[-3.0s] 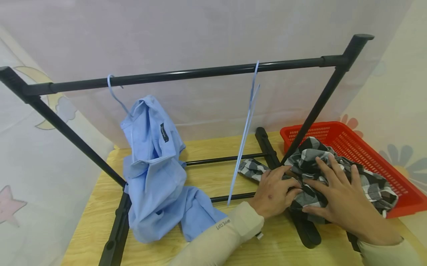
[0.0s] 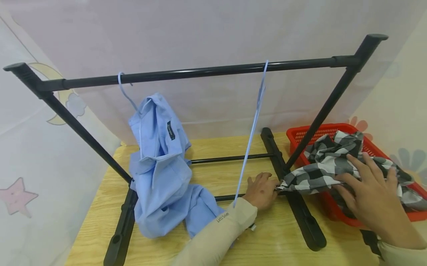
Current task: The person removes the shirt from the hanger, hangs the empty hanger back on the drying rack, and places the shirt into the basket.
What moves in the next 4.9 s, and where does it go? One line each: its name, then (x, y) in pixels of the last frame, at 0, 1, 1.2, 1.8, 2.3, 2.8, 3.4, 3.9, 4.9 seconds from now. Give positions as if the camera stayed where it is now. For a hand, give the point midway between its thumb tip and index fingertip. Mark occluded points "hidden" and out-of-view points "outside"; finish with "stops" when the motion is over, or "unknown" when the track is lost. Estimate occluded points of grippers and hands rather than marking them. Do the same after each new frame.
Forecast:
black and white checkered shirt: (342, 170) (347, 171) (345, 172) (346, 171) (345, 169) (355, 180) stops
left hand: (285, 190) (312, 188) (308, 189) (285, 191) (269, 187) (255, 183) unknown
right hand: (339, 182) (345, 181) (356, 174) (353, 178) (346, 180) (324, 172) (299, 179) (281, 184) (247, 198)

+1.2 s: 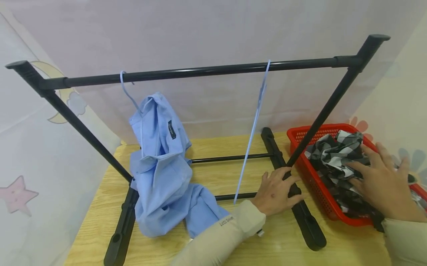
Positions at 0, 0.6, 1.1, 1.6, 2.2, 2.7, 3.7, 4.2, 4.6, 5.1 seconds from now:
black and white checkered shirt: (347, 171) (347, 171) (347, 169) (357, 180) stops
left hand: (308, 189) (285, 190) (269, 187) (256, 183) unknown
right hand: (356, 174) (353, 178) (346, 180) (325, 172) (300, 179) (282, 184) (248, 197) (232, 200) (223, 201) (215, 202)

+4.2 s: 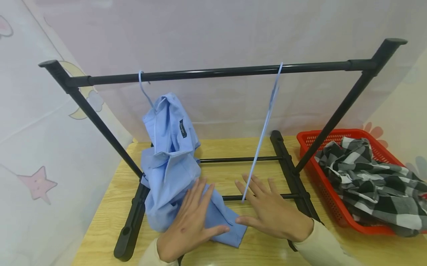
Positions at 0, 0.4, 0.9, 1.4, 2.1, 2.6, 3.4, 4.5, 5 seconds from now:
light blue shirt: (175, 171) (175, 171) (175, 171) (175, 171) (175, 171) (175, 171) (174, 168) (172, 163) (177, 162)
light blue wire hanger: (155, 118) (155, 118) (155, 118) (155, 118) (155, 118) (155, 118) (155, 118) (161, 113) (174, 108)
left hand: (225, 206) (221, 212) (203, 209) (168, 190) (145, 165) (143, 161) (145, 161) stops
right hand: (240, 200) (231, 200) (223, 201) (218, 201) (196, 206) (175, 211) (159, 199) (174, 186) (189, 186)

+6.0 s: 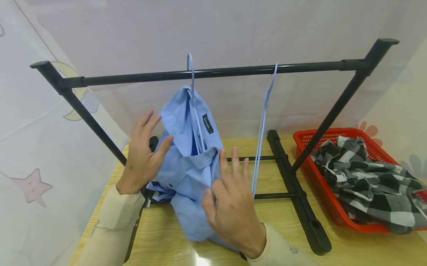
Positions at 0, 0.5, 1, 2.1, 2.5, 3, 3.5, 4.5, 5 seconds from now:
light blue shirt: (191, 166) (195, 167) (198, 172) (203, 179) (204, 180) (206, 181) (207, 181) (210, 184) (212, 185)
light blue wire hanger: (194, 110) (197, 110) (195, 121) (198, 129) (196, 128) (195, 127) (194, 125) (190, 124) (188, 123)
left hand: (169, 127) (185, 109) (193, 107) (204, 120) (203, 119) (202, 118) (202, 115) (198, 114) (197, 112)
right hand: (217, 195) (222, 199) (227, 212) (234, 205) (235, 201) (238, 191) (242, 194) (251, 203) (257, 204)

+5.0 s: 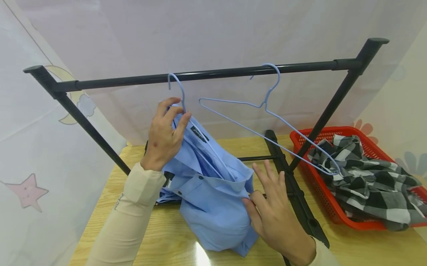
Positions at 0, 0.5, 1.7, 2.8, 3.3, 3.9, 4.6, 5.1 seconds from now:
light blue wire hanger: (185, 125) (184, 126) (183, 127) (185, 127) (182, 126) (188, 133) (191, 134) (193, 135)
left hand: (192, 114) (192, 115) (190, 117) (192, 116) (191, 116) (195, 119) (198, 122) (200, 123)
right hand: (253, 204) (258, 206) (259, 210) (257, 199) (256, 201) (255, 200) (266, 187) (249, 175)

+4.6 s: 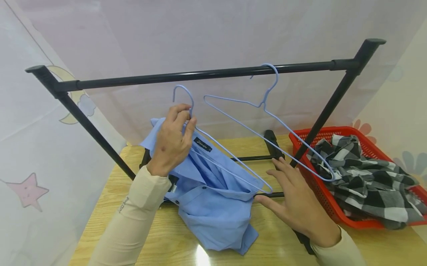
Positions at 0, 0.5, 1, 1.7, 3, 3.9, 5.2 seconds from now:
light blue wire hanger: (191, 134) (193, 134) (194, 135) (198, 134) (199, 135) (205, 137) (211, 140)
left hand: (198, 121) (200, 122) (202, 123) (195, 124) (175, 124) (171, 123) (165, 125)
right hand: (265, 186) (247, 174) (249, 175) (252, 176) (256, 178) (261, 182) (269, 188)

